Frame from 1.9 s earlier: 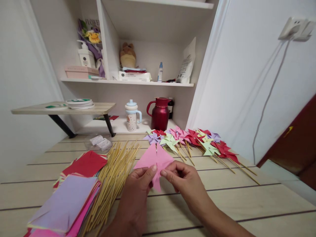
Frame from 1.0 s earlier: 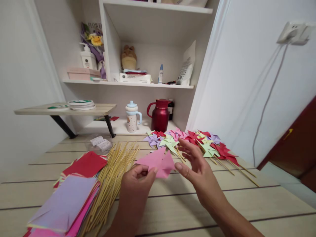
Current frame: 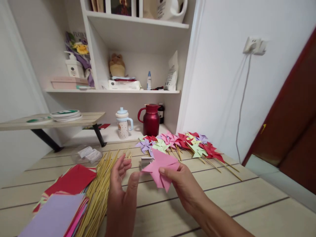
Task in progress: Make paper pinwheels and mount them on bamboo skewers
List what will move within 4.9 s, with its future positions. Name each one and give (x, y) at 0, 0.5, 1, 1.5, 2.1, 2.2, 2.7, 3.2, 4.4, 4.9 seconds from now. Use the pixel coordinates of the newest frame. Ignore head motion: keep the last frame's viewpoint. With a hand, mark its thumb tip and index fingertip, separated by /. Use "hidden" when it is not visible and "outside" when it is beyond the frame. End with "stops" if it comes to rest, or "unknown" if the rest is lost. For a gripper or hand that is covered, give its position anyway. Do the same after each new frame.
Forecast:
pink paper pinwheel: (161, 169) (157, 172) (157, 175) (155, 175) (155, 175) (154, 175) (133, 167) (141, 172) (148, 171) (148, 172)
left hand: (137, 169)/(126, 156) (159, 178)/(156, 176) (155, 177)/(155, 174) (154, 177)/(155, 180) (154, 178)/(153, 183) (152, 178)/(152, 183) (130, 166)/(134, 168) (137, 170)/(140, 176) (146, 174)/(145, 179) (149, 174)/(146, 178)
right hand: (160, 169)/(159, 168) (156, 175)/(152, 172) (155, 177)/(151, 169) (154, 176)/(150, 170) (153, 176)/(149, 172) (152, 177)/(148, 172) (152, 186)/(150, 166) (151, 188)/(143, 185) (149, 178)/(156, 188) (149, 178)/(158, 189)

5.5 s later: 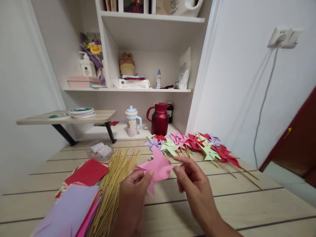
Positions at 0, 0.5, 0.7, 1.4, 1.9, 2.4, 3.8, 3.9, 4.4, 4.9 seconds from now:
pink paper pinwheel: (157, 168) (155, 169) (158, 170) (159, 171) (160, 171) (160, 171) (175, 161) (174, 162) (168, 172) (170, 166)
left hand: (156, 170)/(155, 176) (153, 169)/(152, 175) (158, 172)/(157, 180) (160, 174)/(161, 179) (160, 174)/(161, 179) (159, 174)/(158, 185) (150, 163)/(156, 170) (155, 166)/(161, 174) (170, 178)/(168, 169) (170, 176)/(167, 170)
right hand: (175, 167)/(172, 161) (164, 178)/(167, 175) (162, 180)/(167, 179) (163, 177)/(167, 183) (163, 177)/(167, 184) (168, 170)/(169, 165) (177, 163)/(176, 163) (176, 164)/(175, 164) (169, 174)/(172, 176) (173, 166)/(171, 166)

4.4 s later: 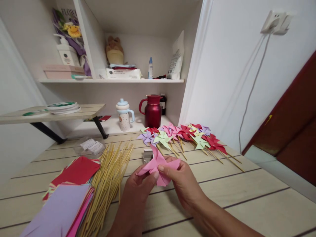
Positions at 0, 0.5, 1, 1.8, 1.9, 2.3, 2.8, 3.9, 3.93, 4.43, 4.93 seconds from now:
pink paper pinwheel: (159, 166) (161, 159) (156, 165) (154, 168) (151, 167) (139, 163) (141, 166) (144, 165) (144, 165) (149, 165) (151, 165)
left hand: (161, 172)/(159, 163) (161, 169)/(158, 163) (158, 169)/(158, 163) (156, 169)/(157, 167) (153, 168)/(155, 166) (137, 162)/(137, 157) (139, 163)/(140, 157) (144, 165)/(147, 170) (144, 165)/(148, 170) (150, 167)/(151, 164) (150, 169)/(149, 167)
right hand: (159, 168)/(163, 169) (163, 159)/(162, 159) (158, 167)/(159, 166) (157, 167)/(156, 167) (159, 163)/(156, 165) (163, 164)/(161, 156) (157, 173)/(150, 171) (158, 171)/(152, 171) (157, 171)/(151, 171) (157, 168)/(158, 171) (156, 169)/(159, 172)

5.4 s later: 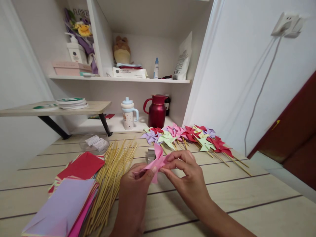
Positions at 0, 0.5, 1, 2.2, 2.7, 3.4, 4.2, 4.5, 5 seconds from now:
pink paper pinwheel: (157, 163) (157, 164) hidden (163, 167) (161, 164) (161, 165) (163, 164) (162, 165) (156, 165)
right hand: (163, 167)/(165, 171) (162, 167)/(163, 170) (175, 154)/(168, 145) (165, 170)/(174, 179) (163, 167)/(179, 175) (162, 171)/(163, 170) (165, 170)/(164, 168) (163, 172)/(162, 170) (161, 174)/(169, 168)

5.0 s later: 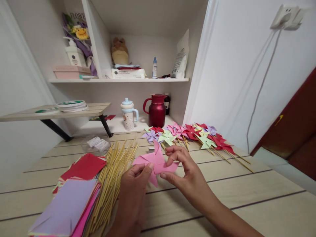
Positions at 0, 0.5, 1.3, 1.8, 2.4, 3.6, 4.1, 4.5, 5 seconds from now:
pink paper pinwheel: (156, 164) (156, 162) (160, 162) (162, 163) (164, 163) (144, 159) (142, 159) (131, 154) (134, 155)
left hand: (153, 163)/(154, 172) (160, 165)/(159, 170) (159, 165)/(159, 170) (161, 166)/(162, 171) (165, 169)/(162, 169) (143, 161)/(143, 161) (142, 161)/(141, 160) (132, 157)/(130, 154) (135, 158)/(134, 157)
right hand: (161, 173)/(168, 167) (162, 168)/(166, 173) (161, 171)/(160, 164) (164, 168)/(164, 169) (164, 168)/(163, 167) (178, 146)/(174, 148) (173, 150)/(172, 150) (167, 158)/(162, 152) (161, 162)/(155, 157)

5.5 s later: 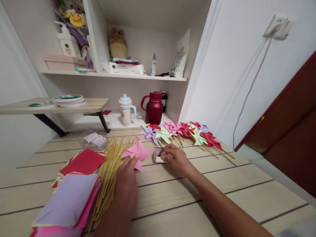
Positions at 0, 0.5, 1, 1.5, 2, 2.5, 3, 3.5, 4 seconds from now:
pink paper pinwheel: (138, 153) (141, 154) (141, 154) (141, 155) (143, 155) (147, 156) stops
left hand: (139, 155)/(138, 153) (142, 156)/(142, 155) (143, 157)/(142, 156) (143, 157)/(141, 156) (145, 159)/(142, 159) (147, 158)/(146, 157) stops

